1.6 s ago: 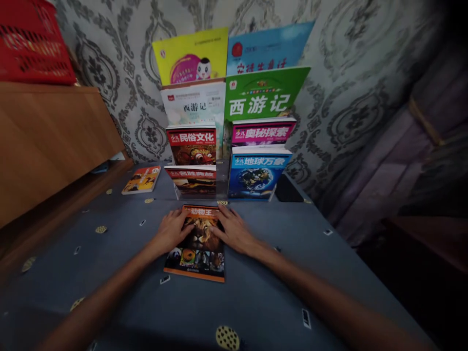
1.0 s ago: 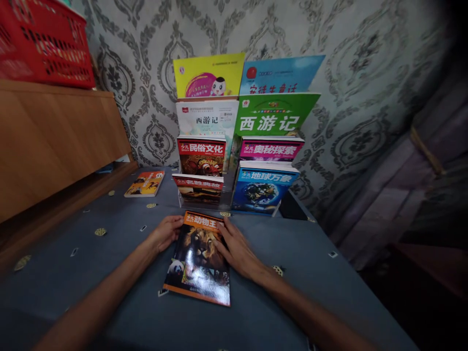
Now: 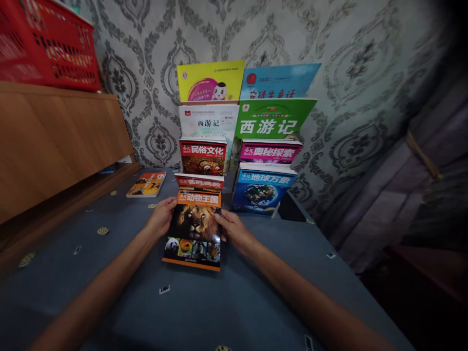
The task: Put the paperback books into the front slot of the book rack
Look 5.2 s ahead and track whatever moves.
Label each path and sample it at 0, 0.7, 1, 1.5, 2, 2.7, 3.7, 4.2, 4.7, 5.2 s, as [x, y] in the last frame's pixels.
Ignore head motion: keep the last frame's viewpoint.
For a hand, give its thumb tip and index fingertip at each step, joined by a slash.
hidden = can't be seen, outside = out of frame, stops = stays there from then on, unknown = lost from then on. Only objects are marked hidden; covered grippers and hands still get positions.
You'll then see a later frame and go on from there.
animal book with lion cover: [195, 228] [202, 198] [203, 189] [203, 176] [203, 175] [202, 187] stops
right hand: [210, 215]/[212, 219] [215, 187]/[215, 186] [219, 177]/[215, 178] [222, 171]/[217, 169] [222, 173]/[218, 172] [223, 181]/[222, 179] stops

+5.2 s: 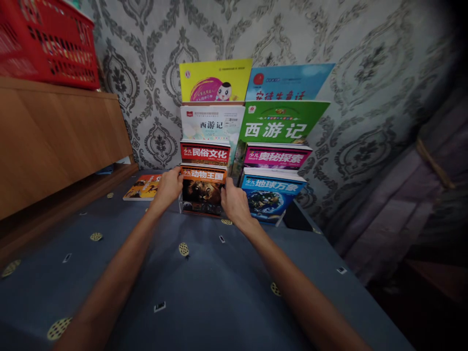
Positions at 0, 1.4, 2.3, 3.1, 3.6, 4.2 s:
left hand: [180, 175]/[183, 175] [180, 176]/[183, 176] [180, 176]/[184, 176] [182, 174]/[184, 165] [153, 169]/[153, 168] [155, 196]/[149, 194]
right hand: [224, 189]/[224, 185] [221, 190]/[224, 185] [220, 192]/[225, 182] [223, 182]/[231, 169] [203, 202]/[201, 198] [172, 249]/[175, 252]

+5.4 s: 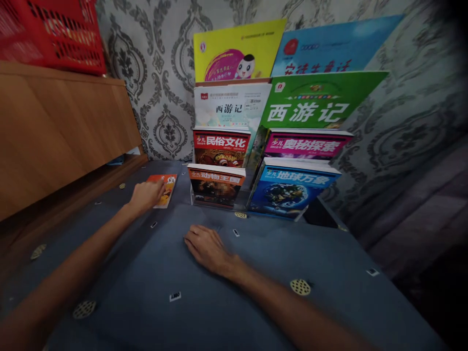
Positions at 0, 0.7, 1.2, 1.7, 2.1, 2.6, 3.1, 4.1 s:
orange and yellow paperback: [158, 191] [159, 192] [163, 221] [192, 271] outside outside [264, 338] [249, 305]
left hand: [165, 189]/[161, 189] [166, 181]/[161, 179] [159, 199]/[150, 200] [167, 229]/[156, 230] [189, 268]/[183, 274] [197, 265]/[199, 256] [201, 261]/[207, 250] [206, 338]/[220, 282]
right hand: [186, 241]/[188, 246] [186, 241]/[188, 246] [190, 235]/[186, 236] [176, 310]/[171, 297] outside/[174, 323] [188, 323]/[193, 275] [233, 282]/[233, 251] [266, 282]/[259, 256]

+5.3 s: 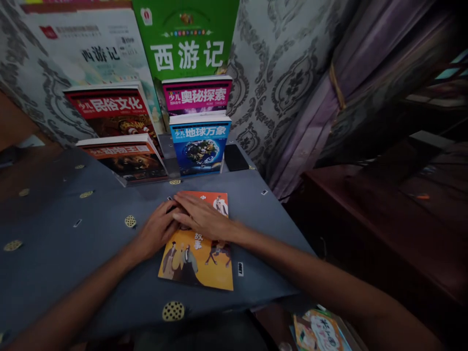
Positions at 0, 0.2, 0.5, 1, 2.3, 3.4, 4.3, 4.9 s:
orange and yellow paperback: [199, 237] [200, 236] [199, 235] [199, 236] [195, 237] [190, 237] [192, 224] [192, 222]
left hand: [180, 218]/[191, 210] [180, 217]/[189, 210] [180, 216]/[189, 210] [180, 216]/[190, 210] [197, 222]/[202, 211] [190, 209]/[195, 200] [182, 203]/[189, 194] [181, 204]/[190, 195]
right hand: [170, 216]/[171, 196] [186, 206]/[183, 193] [199, 199]/[189, 194] [218, 201]/[205, 196] [220, 201]/[208, 193] [230, 212]/[218, 208] [211, 226]/[198, 213] [165, 315]/[158, 273]

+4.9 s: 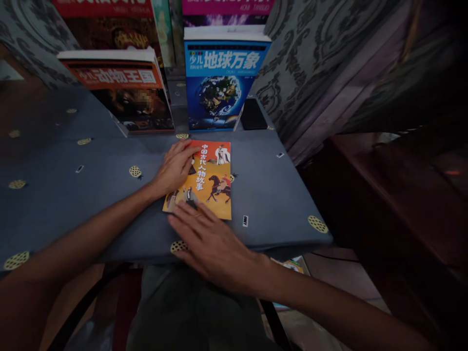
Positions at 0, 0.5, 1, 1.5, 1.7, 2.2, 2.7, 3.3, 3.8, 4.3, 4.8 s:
orange and yellow paperback: [201, 177] [201, 178] [194, 180] [191, 176] [192, 175] [192, 175] [192, 176] [190, 174] [191, 176] [186, 178] [185, 179]
left hand: [191, 157]/[201, 149] [192, 157]/[202, 151] [195, 157]/[205, 156] [230, 177]/[229, 165] [227, 173]/[227, 165] [229, 168]/[223, 167] [229, 167]/[221, 168] [229, 177]/[226, 166] [181, 222]/[206, 189] [204, 219]/[209, 188] [201, 209]/[207, 189]
right hand: [177, 250]/[169, 217] [215, 243]/[203, 212] [238, 144]/[228, 140] [252, 137]/[238, 140] [255, 138]/[239, 142] [268, 130]/[247, 140] [276, 130]/[252, 138] [252, 143]/[241, 158] [250, 145]/[237, 152] [225, 157]/[217, 146] [224, 174]/[212, 160]

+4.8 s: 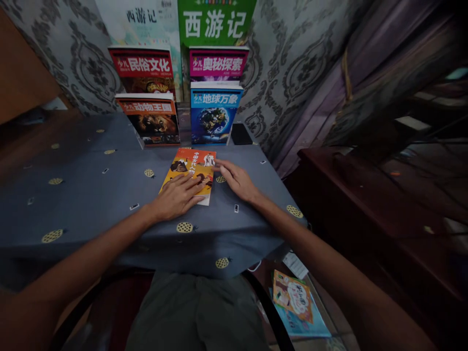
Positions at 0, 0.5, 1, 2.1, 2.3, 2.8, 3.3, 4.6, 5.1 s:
orange and yellow paperback: [189, 175] [188, 175] [189, 173] [192, 178] [191, 177] [192, 174] [199, 149] [192, 180] [191, 178]
left hand: [201, 197]/[206, 184] [198, 195]/[205, 185] [197, 195]/[205, 186] [185, 161]/[185, 152] [182, 159]/[185, 152] [183, 156]/[186, 155] [169, 137]/[177, 132] [173, 178]/[185, 177] [174, 176]/[179, 168]
right hand: [218, 168]/[209, 161] [215, 187]/[202, 198] [208, 199]/[200, 203] [202, 167]/[207, 154] [200, 179]/[203, 162] [201, 180]/[212, 151] [210, 155]/[202, 149] [199, 169]/[199, 156] [201, 208]/[202, 177]

